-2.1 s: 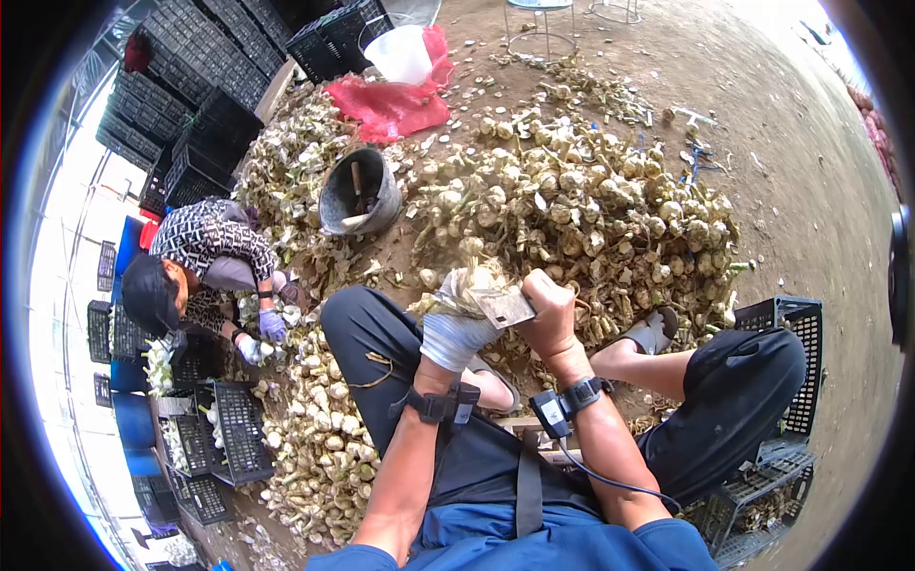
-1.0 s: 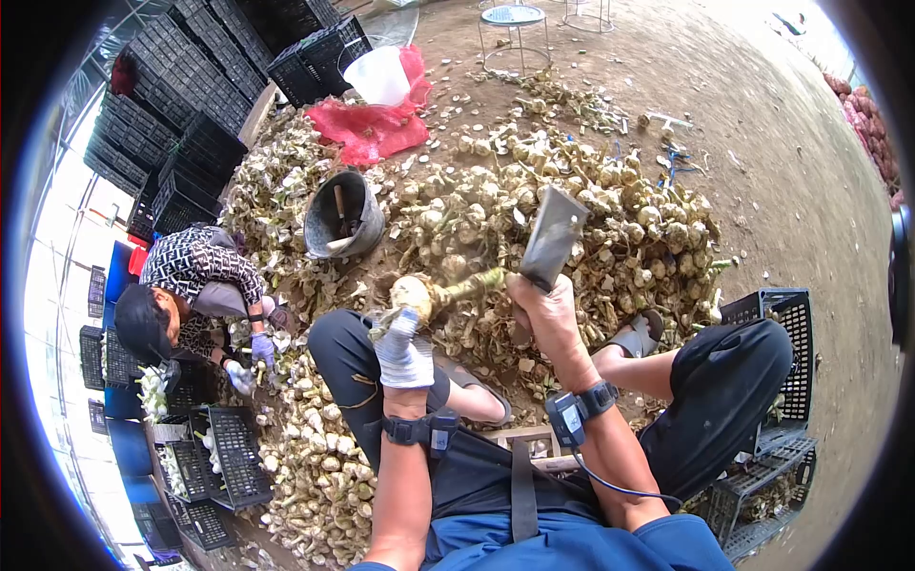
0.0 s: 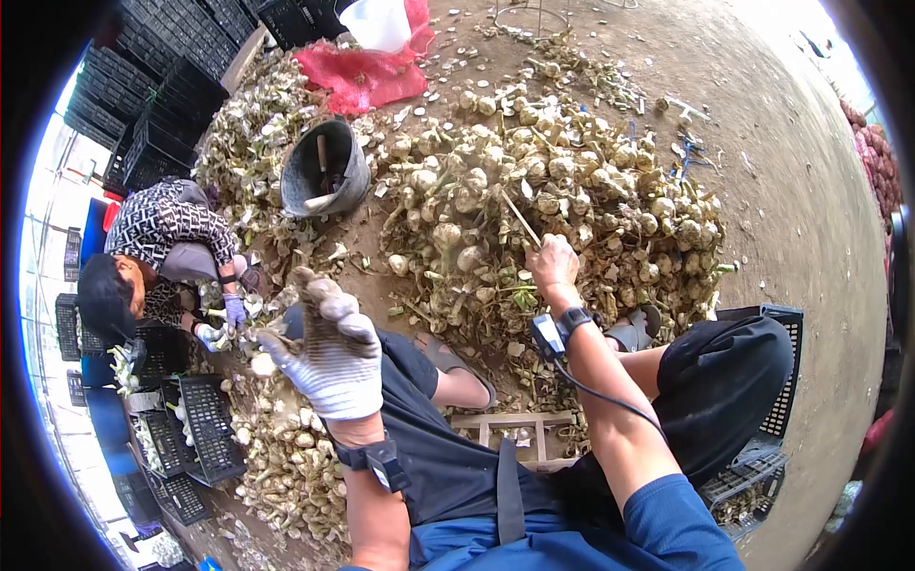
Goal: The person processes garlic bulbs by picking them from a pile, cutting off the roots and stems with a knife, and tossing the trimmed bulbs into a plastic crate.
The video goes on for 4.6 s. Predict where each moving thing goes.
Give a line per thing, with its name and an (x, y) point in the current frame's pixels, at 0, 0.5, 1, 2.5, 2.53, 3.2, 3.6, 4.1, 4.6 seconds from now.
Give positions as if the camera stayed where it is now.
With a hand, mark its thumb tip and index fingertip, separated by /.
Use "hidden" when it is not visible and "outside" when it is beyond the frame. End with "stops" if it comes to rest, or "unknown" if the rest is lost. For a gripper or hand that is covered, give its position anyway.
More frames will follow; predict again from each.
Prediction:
steel cleaver knife: (523, 223) (531, 221) (539, 258) (477, 337) (479, 336) (524, 265) (533, 243) (478, 290) (440, 254)
garlic bulb with stem: hidden hidden (441, 269) (457, 300) (459, 301) (442, 306) (435, 315) (421, 303) hidden
bunch of dry garlic husks: hidden hidden (374, 351) (398, 339) (400, 340) (405, 343) (389, 343) (379, 319) hidden
left hand: (255, 336)/(298, 267) (308, 296)/(345, 265) (427, 284)/(452, 266) (487, 327)/(489, 316) (491, 327)/(491, 317) (456, 334)/(445, 276) (460, 316)/(445, 295) (430, 304)/(434, 288) (215, 390)/(235, 295)
right hand: (527, 246)/(545, 247) (521, 249)/(526, 250) (484, 309)/(486, 307) (489, 314)/(510, 312) (490, 314)/(511, 312) (497, 302)/(483, 313) (491, 296)/(494, 301) (488, 315)/(494, 314) (463, 265)/(475, 261)

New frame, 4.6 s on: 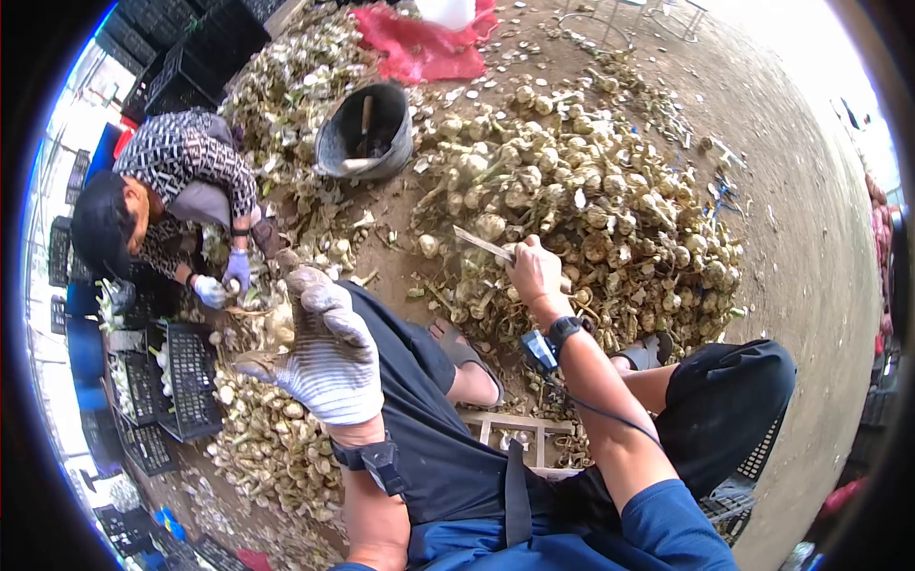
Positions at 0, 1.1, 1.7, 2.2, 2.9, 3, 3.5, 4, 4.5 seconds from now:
steel cleaver knife: (486, 246) (476, 263) (484, 264) (485, 250) (639, 258) (628, 274) (522, 343) (537, 326) (610, 280)
large garlic bulb with stem: hidden hidden hidden hidden (551, 305) (547, 297) (517, 292) (528, 308) (567, 309)
bunch of dry garlic husks: hidden hidden hidden hidden (476, 316) (481, 310) (458, 297) (472, 311) (472, 307)
left hand: (247, 373)/(287, 253) (271, 320)/(321, 250) (285, 304)/(336, 238) (310, 282)/(349, 226) (570, 351)/(539, 267) (571, 338)/(538, 265) (526, 327)/(529, 284) (545, 344)/(555, 318) (590, 353)/(571, 287)
right hand: (508, 261)/(520, 260) (515, 267)/(513, 261) (505, 277)/(515, 271) (492, 270)/(504, 267) (603, 305)/(591, 317) (596, 317)/(609, 323) (557, 339)/(578, 329) (559, 315)/(571, 315) (586, 313)/(563, 307)

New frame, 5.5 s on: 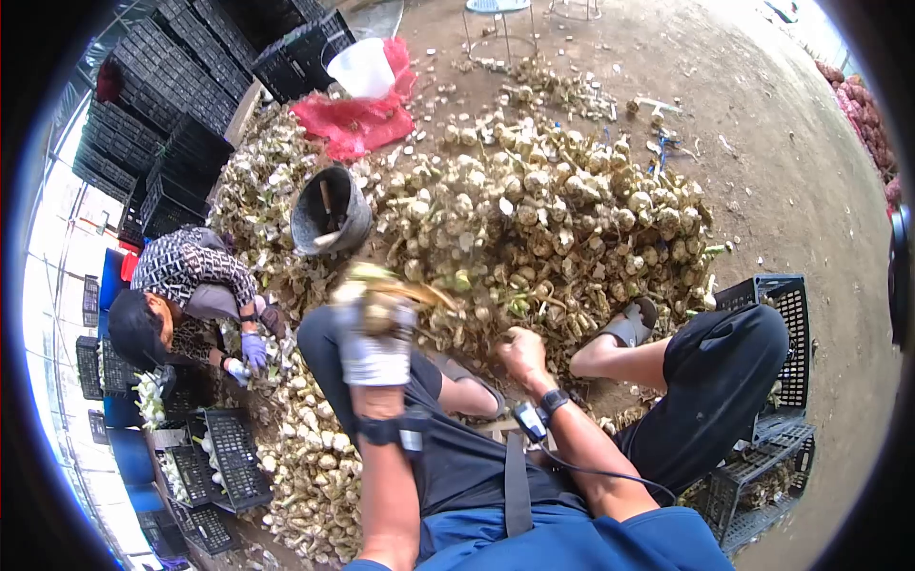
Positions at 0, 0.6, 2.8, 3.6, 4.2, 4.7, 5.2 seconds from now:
steel cleaver knife: (486, 328) (507, 281) (482, 298) (512, 235) (497, 321) (483, 262) (448, 311)
garlic bulb with green stem: hidden hidden (444, 310) (417, 307) (268, 335) hidden hidden
bunch of dry garlic husks: (375, 303) (333, 288) (409, 342) (376, 353) (278, 325) (300, 298) (313, 296)
left hand: (351, 308)/(355, 281) (281, 319)/(321, 278) (462, 320)/(460, 309) (442, 306)/(410, 276) (244, 350)/(267, 291) (257, 338)/(293, 296) (276, 320)/(301, 290)
right hand: (502, 341)/(506, 337) (515, 303)/(529, 301) (499, 295)/(509, 291) (476, 287)/(478, 290) (500, 342)/(508, 339) (483, 289)/(501, 285) (481, 314)/(480, 305)

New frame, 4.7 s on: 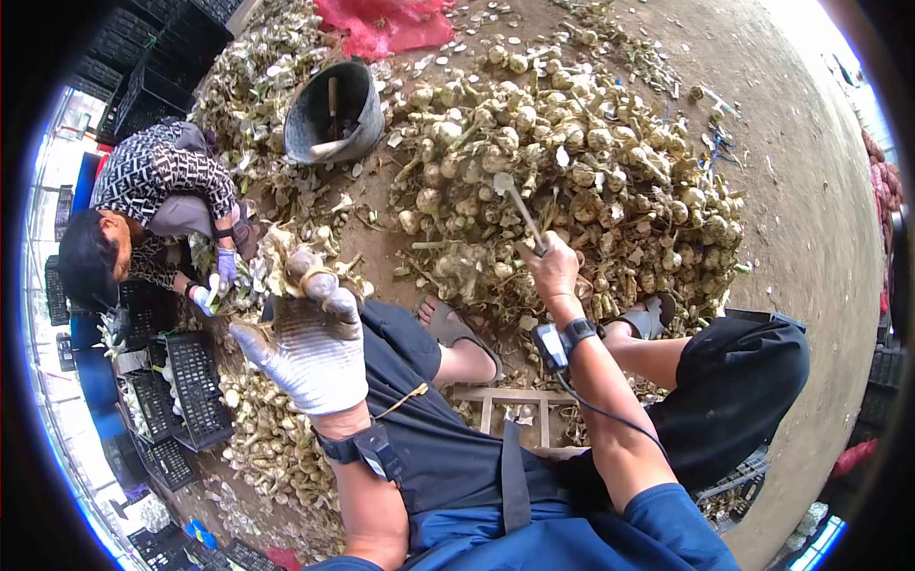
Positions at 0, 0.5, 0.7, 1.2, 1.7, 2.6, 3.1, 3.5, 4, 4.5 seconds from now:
steel cleaver knife: (525, 217) (465, 260) (491, 226) (528, 262) (475, 311) (576, 240) (622, 226) (533, 268) (533, 261) (529, 239)
garlic bulb with stem: hidden hidden hidden (499, 274) (478, 263) (508, 277) (484, 294) (467, 280) hidden hidden
bunch of dry garlic husks: (297, 263) (318, 256) (342, 261) (425, 293) (434, 297) (454, 305) (420, 322) (418, 295) (258, 283) (355, 249)
left hand: (227, 334)/(285, 255) (256, 297)/(298, 243) (340, 272)/(352, 236) (490, 288)/(489, 246) (497, 282)/(494, 274) (534, 300)/(517, 253) (506, 300)/(492, 265) (495, 283)/(485, 266) (205, 344)/(255, 256) (372, 263)/(375, 233)
right hand: (519, 249)/(540, 250) (503, 273)/(504, 263) (503, 260)/(517, 251) (517, 302)/(553, 291) (526, 317)/(543, 302) (546, 278)/(544, 286) (565, 279)/(566, 291) (526, 293)/(535, 299) (533, 290)/(549, 287) (512, 275)/(521, 269)

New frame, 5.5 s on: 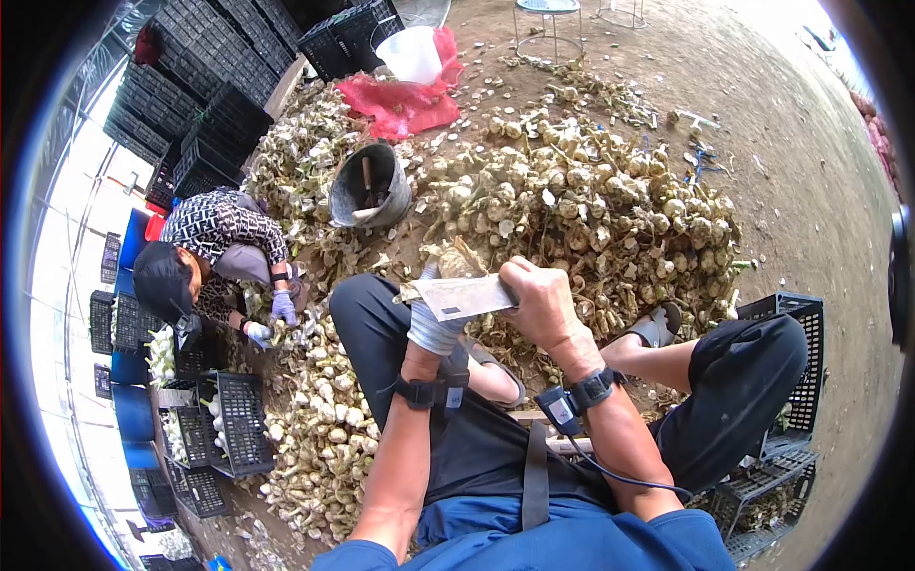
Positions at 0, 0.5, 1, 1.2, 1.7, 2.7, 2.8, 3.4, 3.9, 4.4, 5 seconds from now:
steel cleaver knife: (465, 297) (491, 296) (541, 260) (542, 241) (566, 223) (560, 251) (546, 256) (531, 265) (514, 246) (469, 285) (476, 294)
garlic bulb with stem: (457, 264) (475, 269) (495, 264) (489, 258) (475, 273) hidden hidden hidden hidden hidden hidden
garlic bulb with stem: hidden hidden hidden hidden hidden hidden hidden hidden (488, 237) (466, 254) (470, 262)
bunch of dry garlic husks: (409, 293) (429, 294) (453, 291) (454, 288) (432, 290) hidden hidden hidden (437, 272) (430, 283) (421, 295)
left hand: (472, 295)/(465, 274) (492, 291)/(489, 276) (524, 286)/(505, 251) (508, 279)/(490, 246) (498, 277)/(487, 259) (310, 282)/(356, 216) (325, 265)/(369, 215) (357, 242)/(393, 216) (483, 249)/(484, 246) (485, 288)/(485, 263) (452, 266)/(473, 261)
right hand: (498, 297)/(509, 282) (503, 289)/(517, 282) (542, 271)/(552, 275) (517, 277)/(515, 287) (532, 264)/(538, 271) (573, 273)/(583, 272) (565, 271)/(573, 267) (549, 276)/(556, 271) (496, 259)/(511, 246) (507, 282)/(517, 269) (497, 283)/(509, 272)

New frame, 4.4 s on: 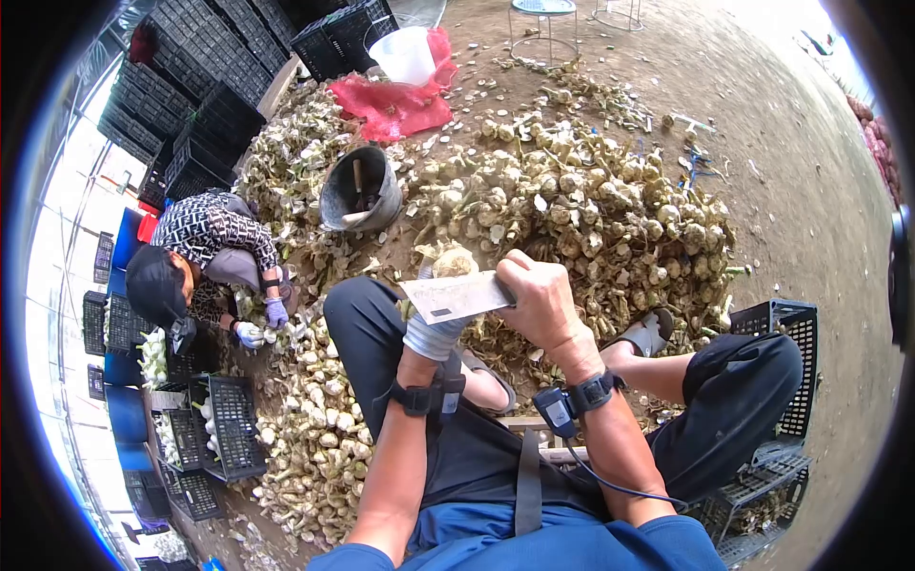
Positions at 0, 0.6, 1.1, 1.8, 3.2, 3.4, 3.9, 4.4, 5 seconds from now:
steel cleaver knife: (457, 297) (465, 306) (551, 244) (570, 219) (577, 227) (575, 228) (542, 230) (555, 221) (488, 296)
garlic bulb with stem: (455, 264) (459, 273) (483, 270) (443, 277) hidden hidden hidden hidden hidden
garlic bulb with stem: hidden hidden hidden hidden hidden hidden (541, 249) (506, 264) (481, 263)
bunch of dry garlic husks: (418, 294) (409, 306) (447, 309) (404, 322) hidden hidden (444, 296) (457, 288) (433, 289)
left hand: (474, 298)/(475, 274) (440, 276)/(462, 271) (505, 289)/(481, 254) (475, 285)/(459, 251) (319, 265)/(351, 222) (315, 260)/(365, 230) (485, 277)/(480, 235) (523, 291)/(506, 259) (500, 305)/(504, 287)
right hand: (496, 294)/(506, 281) (486, 295)/(499, 283) (531, 275)/(532, 287) (526, 259)/(530, 270) (586, 249)/(598, 245) (584, 250)/(596, 244) (535, 259)/(551, 260) (543, 268)/(553, 266) (512, 299)/(528, 289)

